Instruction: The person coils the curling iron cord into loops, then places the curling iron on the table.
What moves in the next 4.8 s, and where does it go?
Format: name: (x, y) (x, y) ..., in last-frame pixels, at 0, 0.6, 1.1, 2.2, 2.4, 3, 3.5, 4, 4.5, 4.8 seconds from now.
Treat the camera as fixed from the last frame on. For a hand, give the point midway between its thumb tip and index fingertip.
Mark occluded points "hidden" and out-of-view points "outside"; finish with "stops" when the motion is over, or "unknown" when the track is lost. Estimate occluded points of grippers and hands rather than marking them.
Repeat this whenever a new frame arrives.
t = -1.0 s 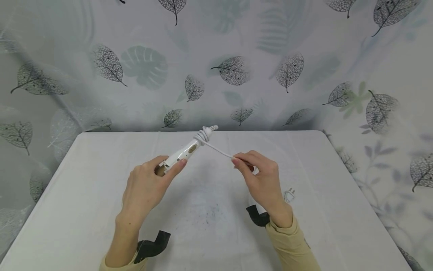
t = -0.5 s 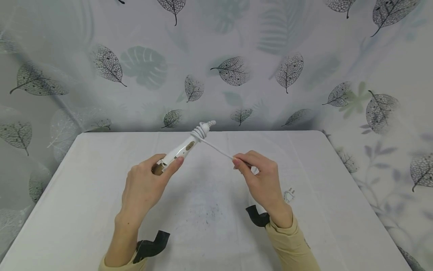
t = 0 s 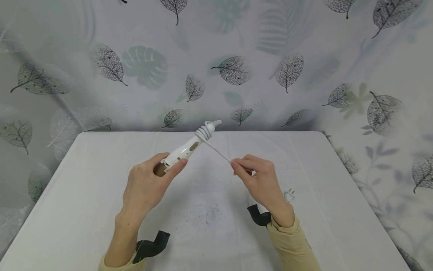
white curling iron with power cord: (189, 148) (199, 156) (209, 173) (214, 201) (213, 199) (209, 192) (205, 180) (202, 168) (195, 159) (193, 156)
left hand: (180, 163) (189, 169) (198, 184) (202, 208) (201, 210) (198, 195) (197, 187) (194, 175) (188, 168) (187, 167)
right hand: (233, 167) (231, 171) (234, 169) (233, 179) (232, 179) (227, 181) (224, 179) (226, 169) (228, 165) (231, 162)

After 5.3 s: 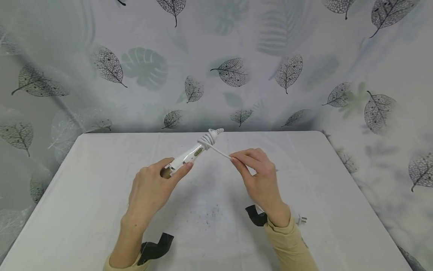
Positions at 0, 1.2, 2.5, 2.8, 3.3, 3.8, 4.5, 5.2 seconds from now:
white curling iron with power cord: (192, 153) (198, 153) (215, 181) (216, 187) (214, 198) (217, 205) (215, 201) (202, 182)
left hand: (186, 167) (190, 169) (206, 190) (205, 197) (200, 207) (205, 214) (203, 211) (193, 191)
right hand: (233, 161) (228, 168) (233, 168) (233, 170) (234, 176) (237, 175) (235, 178) (225, 184)

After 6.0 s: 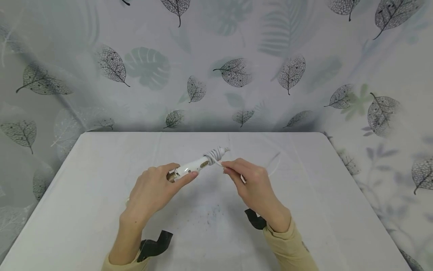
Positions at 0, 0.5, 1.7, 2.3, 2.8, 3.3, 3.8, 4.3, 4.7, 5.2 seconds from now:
white curling iron with power cord: (198, 164) (197, 161) (200, 156) (206, 160) (209, 166) (206, 166) (208, 172) (217, 196) (214, 203) (216, 205)
left hand: (191, 173) (189, 170) (192, 169) (197, 172) (200, 178) (196, 177) (197, 184) (205, 205) (204, 211) (206, 213)
right hand: (225, 171) (229, 168) (230, 168) (229, 168) (233, 166) (233, 168) (233, 169) (228, 174) (234, 178) (229, 187)

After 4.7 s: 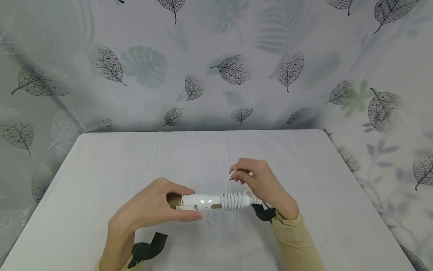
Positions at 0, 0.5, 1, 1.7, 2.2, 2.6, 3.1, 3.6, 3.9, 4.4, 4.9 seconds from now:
white curling iron with power cord: (212, 202) (214, 205) (208, 196) (200, 175) (196, 162) (193, 158) (184, 150) (186, 149) (188, 150) (202, 163) (214, 184)
left hand: (202, 211) (204, 213) (200, 201) (193, 184) (191, 173) (186, 167) (178, 167) (179, 166) (181, 166) (191, 176) (203, 192)
right hand: (232, 178) (228, 186) (220, 189) (217, 179) (221, 170) (223, 167) (227, 167) (229, 167) stops

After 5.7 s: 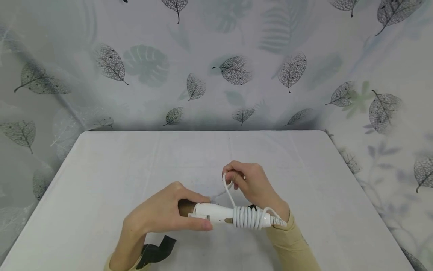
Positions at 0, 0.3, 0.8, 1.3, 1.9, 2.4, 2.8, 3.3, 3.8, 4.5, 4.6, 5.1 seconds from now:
white curling iron with power cord: (226, 215) (221, 214) (216, 199) (210, 191) (205, 183) (201, 167) (195, 157) (192, 153) (198, 154) (206, 164) (208, 167) (211, 175)
left hand: (213, 220) (209, 221) (206, 210) (202, 202) (199, 190) (196, 178) (189, 169) (186, 168) (192, 170) (198, 179) (199, 181) (202, 186)
right hand: (226, 178) (231, 178) (229, 179) (225, 181) (223, 182) (221, 180) (223, 177) (224, 174) (229, 173) (229, 177) (228, 179) (234, 176)

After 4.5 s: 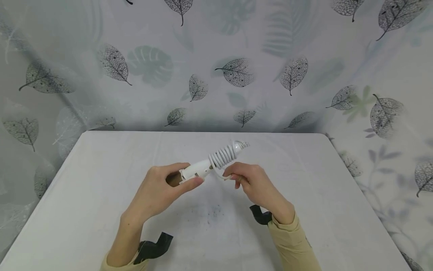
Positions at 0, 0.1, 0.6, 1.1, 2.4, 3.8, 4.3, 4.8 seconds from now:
white curling iron with power cord: (208, 165) (210, 168) (213, 176) (216, 196) (214, 206) (202, 154) (210, 164) (218, 183)
left hand: (199, 179) (201, 181) (203, 186) (205, 206) (205, 212) (194, 175) (204, 179) (210, 195)
right hand: (230, 178) (229, 180) (235, 177) (230, 178) (223, 194) (222, 166) (217, 185) (227, 180)

